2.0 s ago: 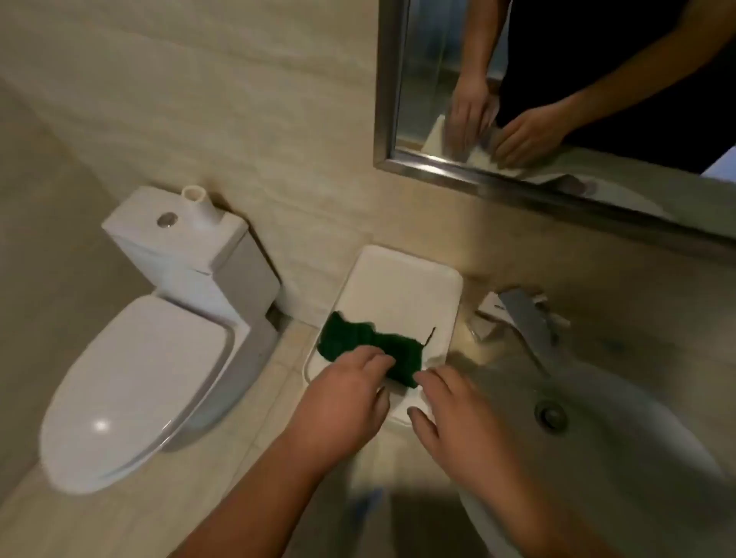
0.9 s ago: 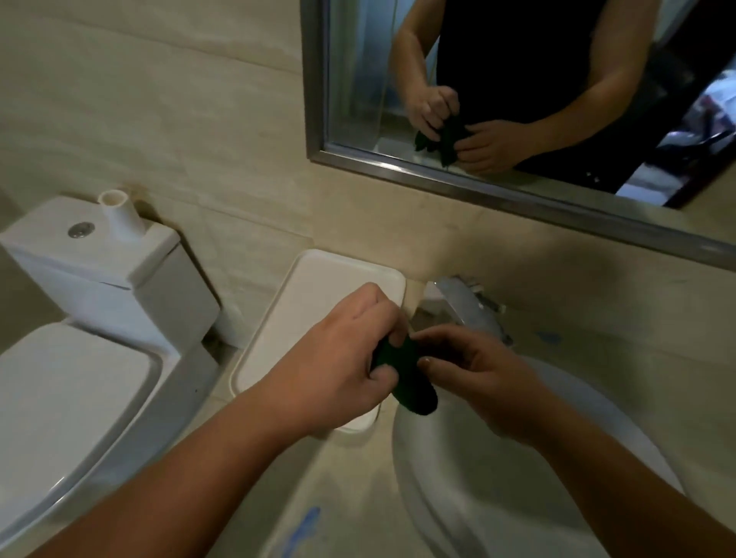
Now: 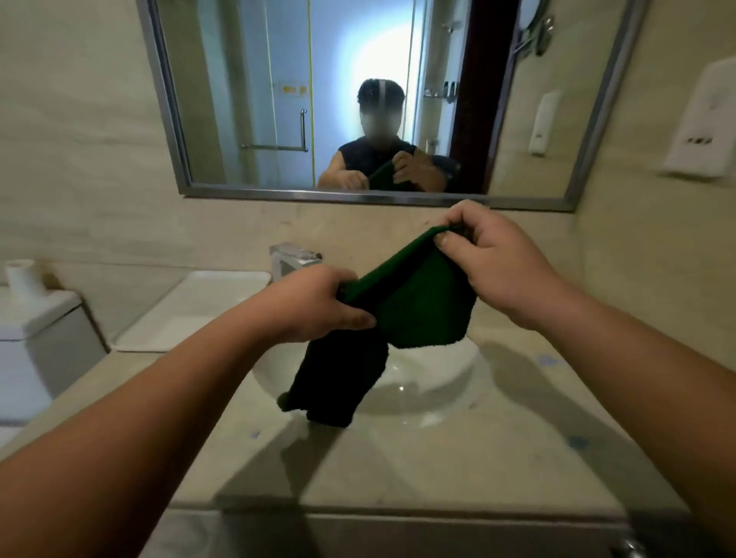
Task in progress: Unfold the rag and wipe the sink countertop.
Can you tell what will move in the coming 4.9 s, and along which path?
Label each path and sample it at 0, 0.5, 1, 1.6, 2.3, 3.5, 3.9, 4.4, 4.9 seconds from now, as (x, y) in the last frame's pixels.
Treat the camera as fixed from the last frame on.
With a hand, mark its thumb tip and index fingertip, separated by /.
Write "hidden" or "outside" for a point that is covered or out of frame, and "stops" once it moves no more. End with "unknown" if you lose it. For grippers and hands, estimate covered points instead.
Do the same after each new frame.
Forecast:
dark green rag: (389, 313) (458, 286) (468, 314) (457, 311) (599, 367) (611, 430) (460, 409) (565, 434) (456, 414)
left hand: (373, 316)/(370, 302) (399, 271)/(394, 254) (408, 224)/(410, 251) (419, 219)/(452, 246) (626, 320)/(617, 296) (486, 463)/(468, 410) (463, 460)/(427, 428) (476, 485)/(437, 437) (476, 475)/(442, 429)
right hand: (437, 232)/(433, 237) (544, 201)/(545, 208) (536, 189)/(535, 203) (478, 286)/(464, 278) (622, 304)/(578, 322) (583, 420)/(600, 390) (456, 392)/(461, 401) (526, 413)/(536, 409) (444, 383)/(451, 399)

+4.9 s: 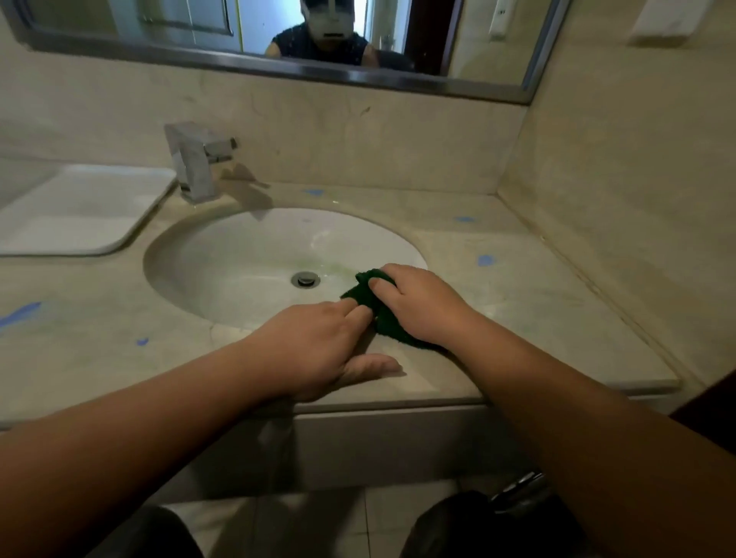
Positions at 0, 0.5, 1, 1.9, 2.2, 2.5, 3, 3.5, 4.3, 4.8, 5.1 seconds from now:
dark green rag: (386, 311) (521, 309) (426, 280) (489, 253) (405, 261) (460, 240) (398, 248) (400, 237) (501, 223) (376, 238) (445, 202)
left hand: (399, 364)/(370, 326) (413, 354)/(373, 326) (409, 348)/(373, 319) (392, 261)/(429, 227) (356, 235)/(385, 207) (337, 251)/(357, 214) (350, 242)/(379, 206) (355, 240)/(380, 204) (363, 239)/(395, 206) (334, 230)/(359, 196) (327, 226)/(356, 197)
right hand: (374, 279)/(382, 297) (458, 298)/(467, 300) (425, 238)/(414, 244) (479, 252)/(479, 234) (415, 233)/(403, 233) (458, 232)/(452, 226) (405, 226)/(388, 230) (395, 234)/(377, 232) (494, 222)/(494, 210) (391, 224)/(368, 230) (446, 190)/(436, 189)

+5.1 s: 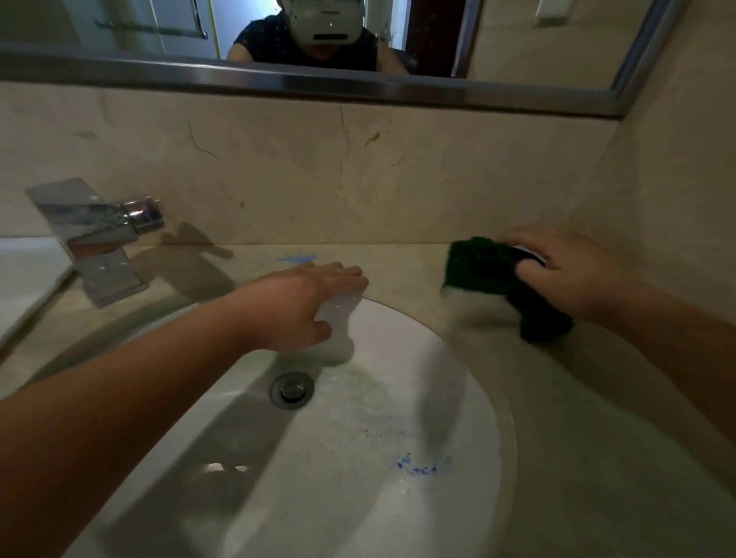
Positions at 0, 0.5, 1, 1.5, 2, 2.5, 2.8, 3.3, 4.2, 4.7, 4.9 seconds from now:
dark green rag: (508, 278) (410, 364) (466, 263) (530, 292) (434, 283) (397, 275) (416, 260) (322, 255) (222, 276) (196, 303) (247, 289)
left hand: (322, 320)/(366, 270) (316, 318)/(365, 272) (317, 315)/(365, 271) (324, 309)/(367, 271) (339, 318)/(381, 271) (238, 315)/(264, 265) (206, 325)/(234, 266) (202, 316)/(231, 261) (152, 324)/(196, 288) (124, 320)/(163, 304) (135, 304)/(180, 285)
right hand: (513, 264)/(491, 255) (418, 338)/(381, 336) (462, 276)/(470, 258) (557, 241)/(547, 214) (451, 262)/(458, 245) (412, 229)/(398, 226) (410, 262)/(423, 250) (309, 253)/(309, 242) (222, 272)/(212, 266) (168, 263)/(165, 260) (234, 253)/(229, 248)

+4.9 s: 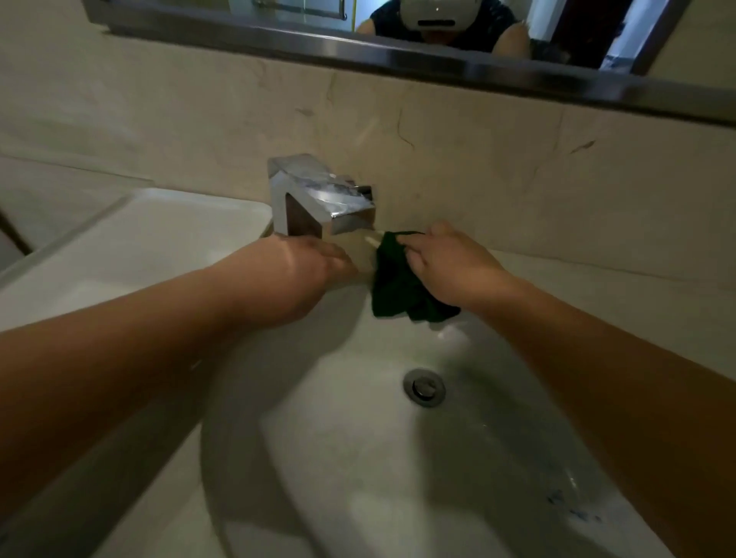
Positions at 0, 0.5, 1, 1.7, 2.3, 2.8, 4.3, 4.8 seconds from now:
dark green rag: (405, 281) (559, 309) (447, 296) (538, 273) outside outside outside outside
left hand: (322, 278)/(361, 267) (356, 298)/(381, 259) (382, 301)/(391, 256) (484, 251)/(480, 259) outside/(506, 536) unknown
right hand: (405, 244)/(392, 237) (544, 283)/(567, 277) (441, 254)/(435, 275) (715, 222)/(660, 197) outside outside outside outside

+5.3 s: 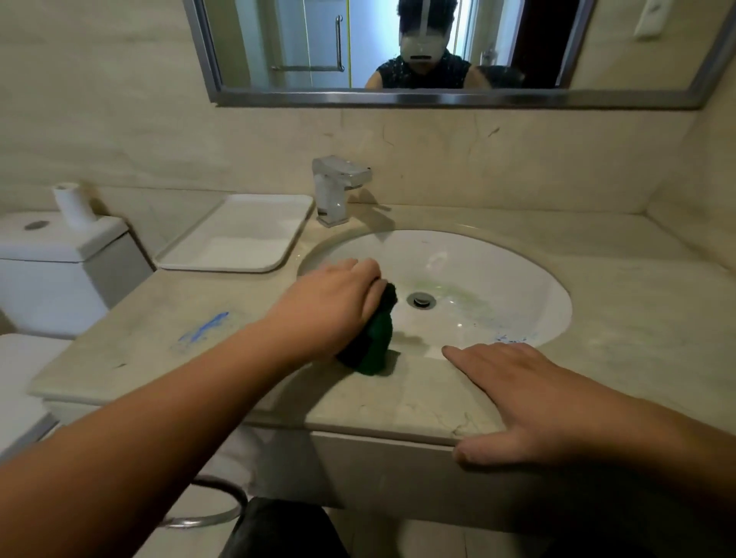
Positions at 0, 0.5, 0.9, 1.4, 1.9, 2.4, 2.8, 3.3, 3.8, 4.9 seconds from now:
dark green rag: (370, 331) (72, 376) (153, 325) (371, 323) (402, 330) (407, 343) (329, 260) (134, 329) (289, 294) (332, 294)
left hand: (388, 285)/(376, 295) (87, 346)/(93, 299) (166, 334)/(152, 291) (359, 298)/(373, 297) (387, 335)/(400, 310) (404, 336)/(411, 328) (336, 237)/(337, 235) (152, 332)/(140, 295) (297, 303)/(303, 273) (327, 287)/(340, 266)
right hand: (453, 451)/(441, 343) (313, 431)/(323, 324) (309, 424)/(325, 320) (370, 430)/(390, 330) (386, 425)/(397, 344) (403, 418)/(411, 355) (367, 417)/(368, 330) (313, 431)/(326, 322) (317, 434)/(329, 324) (321, 426)/(336, 321)

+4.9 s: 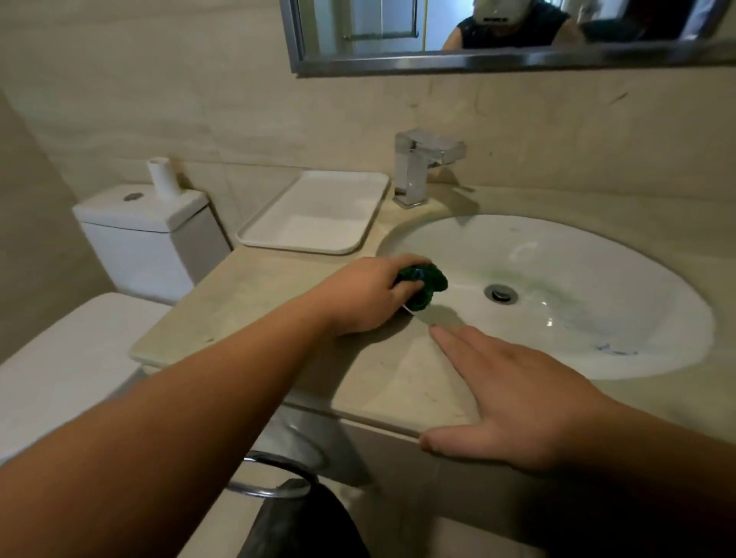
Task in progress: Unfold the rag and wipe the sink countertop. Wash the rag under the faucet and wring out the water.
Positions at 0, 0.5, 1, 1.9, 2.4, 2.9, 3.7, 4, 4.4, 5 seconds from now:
dark green rag: (417, 284) (278, 351) (546, 363) (434, 256) (444, 255) (443, 245) (478, 250) (452, 244) (461, 239) (485, 226)
chrome faucet handle: (451, 150) (451, 150) (451, 150) (455, 143) (461, 139) stops
left hand: (414, 277)/(427, 253) (278, 365)/(301, 311) (549, 359)/(546, 326) (445, 176)/(440, 208) (455, 177)/(450, 201) (440, 206)/(454, 192) (451, 187)/(460, 184) (455, 172)/(456, 189) (450, 228)/(456, 226) (431, 183)/(446, 192)
right hand: (416, 437)/(426, 316) (414, 443)/(424, 322) (590, 336)/(580, 301) (457, 140)/(466, 165) (474, 177)/(480, 194) (462, 200)/(461, 193) (501, 211)/(500, 204) (444, 197)/(448, 202) (483, 165)/(474, 171) (516, 142)/(505, 155)

